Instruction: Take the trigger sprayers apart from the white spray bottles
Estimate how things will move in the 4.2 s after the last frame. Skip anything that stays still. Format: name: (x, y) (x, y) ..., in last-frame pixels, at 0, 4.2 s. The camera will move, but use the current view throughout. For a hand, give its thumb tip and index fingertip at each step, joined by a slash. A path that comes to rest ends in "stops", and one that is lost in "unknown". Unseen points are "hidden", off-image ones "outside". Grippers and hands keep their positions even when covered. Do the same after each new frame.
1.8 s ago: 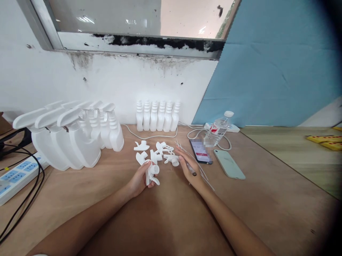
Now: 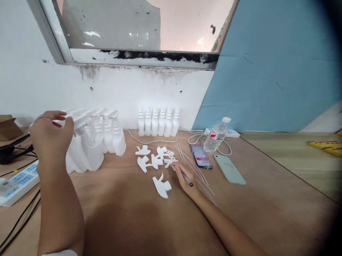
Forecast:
slim metal hand tool: (186, 178) (341, 131)
white spray bottle: (90, 151) (137, 120)
white trigger sprayer: (79, 121) outside
left hand: (71, 121)/(67, 116) (146, 137)/(142, 129)
right hand: (177, 168)/(171, 166) outside/(337, 104)

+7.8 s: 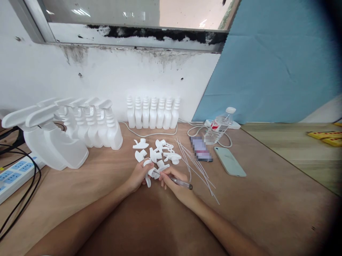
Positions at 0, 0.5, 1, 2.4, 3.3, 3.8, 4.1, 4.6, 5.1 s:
slim metal hand tool: (181, 183) (182, 178) (178, 182) (187, 163) (198, 155) (197, 160) (196, 160) (198, 163) (197, 164)
white trigger sprayer: (150, 173) (149, 175) (148, 174) (150, 174) (137, 157) (138, 156) (138, 156) (131, 160) (131, 160)
left hand: (154, 162)/(151, 168) (155, 165)/(152, 171) (153, 164)/(150, 172) (152, 160)/(153, 171) (128, 153)/(133, 153) (133, 152)/(133, 148) (135, 158)/(136, 151) (109, 147)/(108, 142) (74, 145)/(40, 137)
right hand: (162, 174)/(162, 180) (163, 174)/(165, 180) (159, 178)/(156, 178) (178, 156)/(173, 152) (188, 150)/(185, 158) (187, 152)/(184, 158) (186, 153)/(184, 160) stops

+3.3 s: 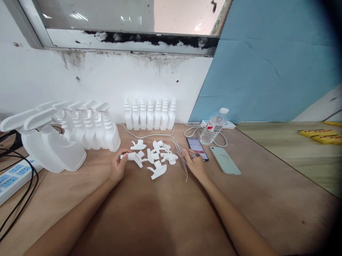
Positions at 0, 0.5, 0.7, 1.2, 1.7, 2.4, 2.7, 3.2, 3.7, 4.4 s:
slim metal hand tool: (193, 154) (192, 160) (192, 160) (194, 162) (193, 164) (194, 170) (193, 173) (185, 172) (184, 191) (195, 179)
white spray bottle: (67, 150) (67, 150) (67, 150) (67, 150) (65, 150) (94, 140) (121, 159) (125, 162) (129, 166) (130, 168)
white trigger sprayer: (39, 119) (39, 119) (39, 119) (39, 119) (38, 121) (90, 150) (167, 173) (172, 171) (172, 173) (187, 168)
left hand: (125, 154)/(130, 154) (131, 153)/(130, 149) (133, 159)/(133, 152) (107, 149)/(105, 144) (72, 148)/(38, 140) (99, 154)/(85, 149) (129, 168)/(140, 168) (136, 172)/(146, 169) (134, 176)/(144, 167) (144, 161)/(151, 154)
right hand: (184, 150)/(181, 158) (183, 152)/(181, 158) (182, 153)/(181, 160) (183, 154)/(180, 161) (183, 155)/(180, 162) (183, 159)/(178, 153) (179, 161)/(169, 170) (164, 170)/(161, 172) (170, 178)/(164, 177) (183, 168)/(179, 170)

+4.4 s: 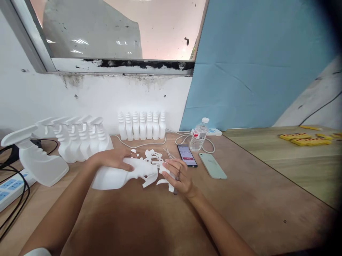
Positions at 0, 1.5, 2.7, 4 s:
slim metal hand tool: (177, 182) (190, 163) (162, 190) (174, 165)
white spray bottle: (119, 174) (159, 131) (153, 130) (153, 130)
white trigger sprayer: (166, 171) (191, 153) (140, 177) (135, 173)
left hand: (132, 168)/(139, 162) (158, 130)/(155, 124) (144, 186)/(148, 175) (137, 167)/(140, 169)
right hand: (167, 173)/(163, 175) (187, 154)/(191, 150) (157, 178)/(150, 173) (171, 159)/(177, 147)

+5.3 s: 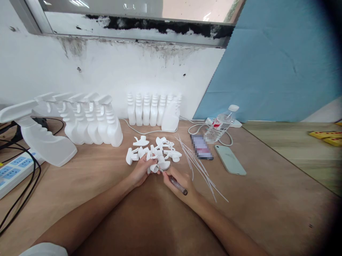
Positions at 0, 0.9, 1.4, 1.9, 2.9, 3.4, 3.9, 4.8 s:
slim metal hand tool: (177, 184) (180, 173) (181, 183) (181, 174) (173, 181) (178, 192) (190, 163) (191, 165)
white trigger sprayer: (154, 167) (152, 168) (157, 169) (154, 169) (150, 166) (151, 167) (153, 169) (142, 159)
small white gasket ring: hidden hidden hidden hidden hidden (151, 166) (161, 156) (178, 139)
left hand: (159, 161)/(156, 158) (155, 160)/(153, 159) (159, 162)/(157, 160) (158, 162)/(156, 160) (154, 157)/(154, 160) (154, 157)/(155, 162) (156, 158)/(155, 162) (146, 163)/(143, 145)
right hand: (166, 174)/(167, 181) (165, 167)/(169, 174) (166, 173)/(170, 182) (166, 167)/(170, 176) (160, 174)/(159, 173) (164, 182)/(156, 173) (181, 155)/(176, 148) (182, 156)/(176, 151)

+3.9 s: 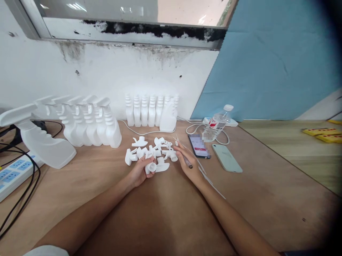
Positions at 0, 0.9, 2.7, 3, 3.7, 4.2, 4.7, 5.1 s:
slim metal hand tool: (187, 161) (188, 164) (199, 171) (192, 166) (195, 164) (203, 171) (222, 155) (219, 154)
white trigger sprayer: (151, 168) (140, 158) (138, 168) stops
white spray bottle: (49, 147) (49, 147) (51, 135) (121, 140) (139, 138) (138, 178) (145, 129) (155, 116)
white trigger sprayer: (17, 115) (17, 115) hidden (168, 168) (190, 162) (201, 167) (220, 145) (217, 147)
small white gasket ring: (159, 156) (174, 138) stops
left hand: (154, 158)/(154, 162) (144, 162)/(141, 145) (85, 144)/(58, 134) (123, 147)/(133, 148) (140, 148)/(152, 145) (142, 170)/(144, 158) (142, 129)/(140, 125) (155, 121)/(150, 115)
right hand: (178, 154)/(174, 148) (179, 155)/(173, 150) (190, 159)/(183, 153) (181, 159)/(175, 156) (178, 160)/(177, 155) (184, 165)/(183, 159) (208, 143)/(212, 140) (206, 144)/(208, 140)

